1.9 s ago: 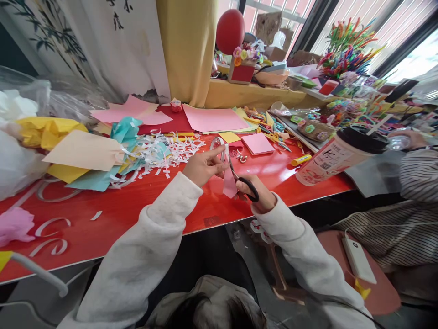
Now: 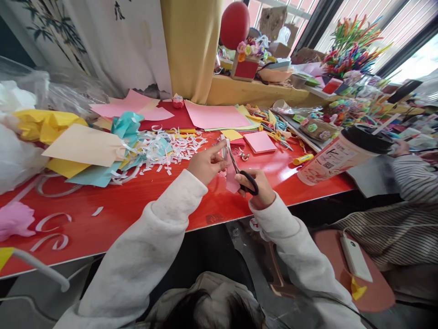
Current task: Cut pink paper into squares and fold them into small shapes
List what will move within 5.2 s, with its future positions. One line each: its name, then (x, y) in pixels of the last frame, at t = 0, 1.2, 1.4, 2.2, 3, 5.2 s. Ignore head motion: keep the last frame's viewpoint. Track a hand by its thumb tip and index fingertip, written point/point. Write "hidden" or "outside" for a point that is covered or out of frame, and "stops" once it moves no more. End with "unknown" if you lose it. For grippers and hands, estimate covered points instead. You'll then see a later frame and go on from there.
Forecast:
black-handled scissors: (242, 177) (242, 177) (242, 177) (248, 166) hidden (243, 169)
folded pink paper cone: (232, 180) (233, 182) (233, 182) (228, 181) (219, 181) (193, 180)
thin white tape roll: (220, 148) (212, 146) (212, 145) (217, 148) (215, 149) (196, 119)
left hand: (230, 164)/(227, 140) (230, 166)/(225, 139) (230, 165)/(225, 138) (229, 168)/(231, 140) (225, 151)/(226, 139) (205, 133)/(180, 92)
right hand: (233, 176)/(237, 186) (232, 180)/(239, 187) (232, 180)/(240, 188) (235, 175)/(243, 151) unknown

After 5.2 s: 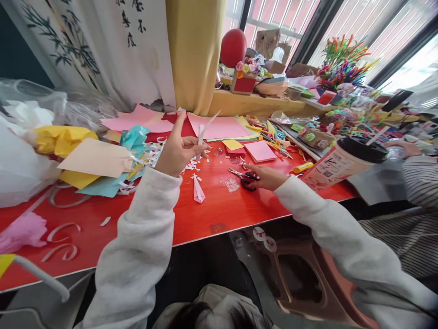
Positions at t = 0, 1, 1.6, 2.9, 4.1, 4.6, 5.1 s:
folded pink paper cone: (198, 190) (198, 190) (198, 190) (211, 199) (214, 195) stops
thin white tape roll: (201, 135) (213, 145) (216, 142) (156, 199) (188, 202) (183, 200) (179, 201)
left hand: (209, 146)/(186, 110) (210, 148)/(207, 131) (212, 150)/(212, 140) (203, 188)/(200, 188) (194, 211)/(194, 208) (194, 207)/(197, 205) (192, 205)/(193, 202)
right hand: (249, 183)/(244, 167) (232, 137)/(230, 126) (219, 149)/(221, 153) (207, 211)/(210, 207) (199, 199)/(200, 200) (197, 207)/(199, 183) (202, 204)/(202, 205)

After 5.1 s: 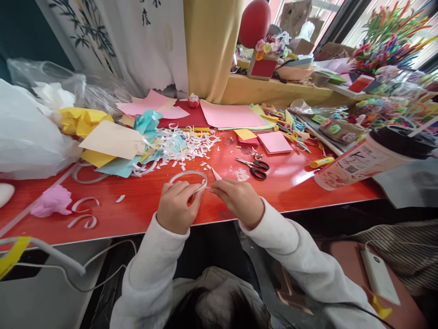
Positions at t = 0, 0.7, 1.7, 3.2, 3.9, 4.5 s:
thin white tape roll: (188, 184) (190, 185) (172, 189) (177, 190) stops
small white tape piece: hidden hidden (237, 193) (238, 209) (234, 198) (235, 202)
left hand: (201, 190)/(202, 187) (203, 194)/(205, 192) (186, 201)/(193, 188) (230, 206)/(230, 213) (230, 200)/(228, 198) (233, 205)/(237, 194)
right hand: (211, 190)/(211, 191) (204, 195)/(209, 192) (238, 198)/(235, 193) (242, 208)/(238, 196) (244, 203)/(236, 193) (238, 208)/(234, 203)

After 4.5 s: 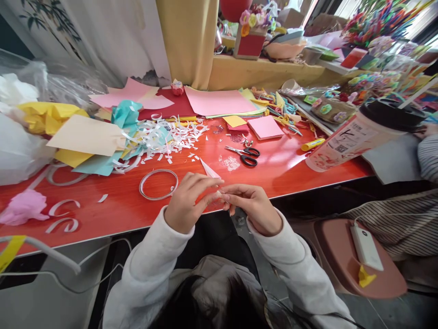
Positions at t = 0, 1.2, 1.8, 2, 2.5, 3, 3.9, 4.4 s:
small white tape piece: (221, 192) (224, 191) (218, 193) (217, 191) (206, 180) (214, 187) (216, 192) hidden
left hand: (219, 195)/(222, 184) (217, 191)/(222, 187) (213, 199)/(220, 194) (212, 194)/(217, 190) (204, 184)/(208, 182) (213, 190)/(216, 189) (207, 195)/(214, 188) (211, 201)/(216, 196)
right hand: (224, 197)/(220, 193) (236, 198)/(222, 187) (235, 194)/(216, 193) (234, 197)/(217, 193) (231, 200)/(225, 209) (220, 195)/(214, 194) (220, 198)/(214, 198) (217, 198)/(211, 199)

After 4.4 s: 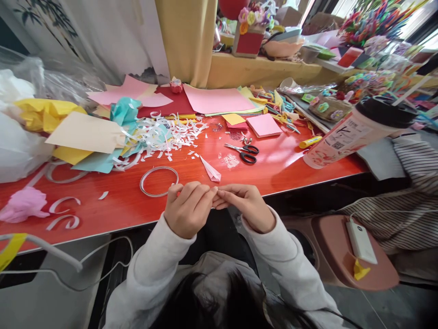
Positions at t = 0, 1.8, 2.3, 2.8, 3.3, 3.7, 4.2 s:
left hand: (212, 196)/(217, 192) (123, 99)/(123, 114) (135, 114)/(140, 116) (141, 117)/(139, 119) (137, 108)/(141, 107) (140, 107)/(145, 103) (178, 194)/(170, 194)
right hand: (218, 193)/(212, 195) (226, 181)/(231, 195) (228, 181)/(231, 195) (227, 182)/(232, 195) (228, 181)/(231, 195) (229, 181)/(232, 195) (234, 180)/(229, 189)

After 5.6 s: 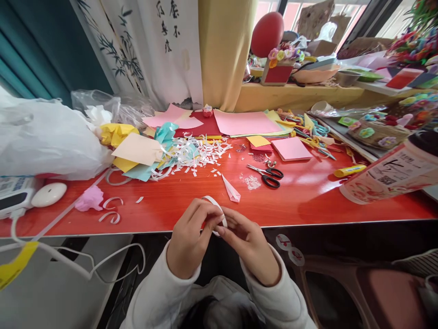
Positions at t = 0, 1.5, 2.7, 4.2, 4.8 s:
black-handled scissors: (268, 175) (273, 186) (252, 215) (257, 201) (250, 208)
thin white tape roll: (214, 215) (197, 209) (204, 236) (214, 196) (211, 204)
left hand: (217, 217)/(223, 217) (201, 201)/(194, 177) (216, 206)/(223, 188) (230, 174)/(226, 175) (226, 179)/(220, 183)
right hand: (220, 227)/(214, 208) (275, 190)/(278, 183) (246, 237)/(231, 214) (247, 218)/(247, 202) (245, 219)/(240, 200)

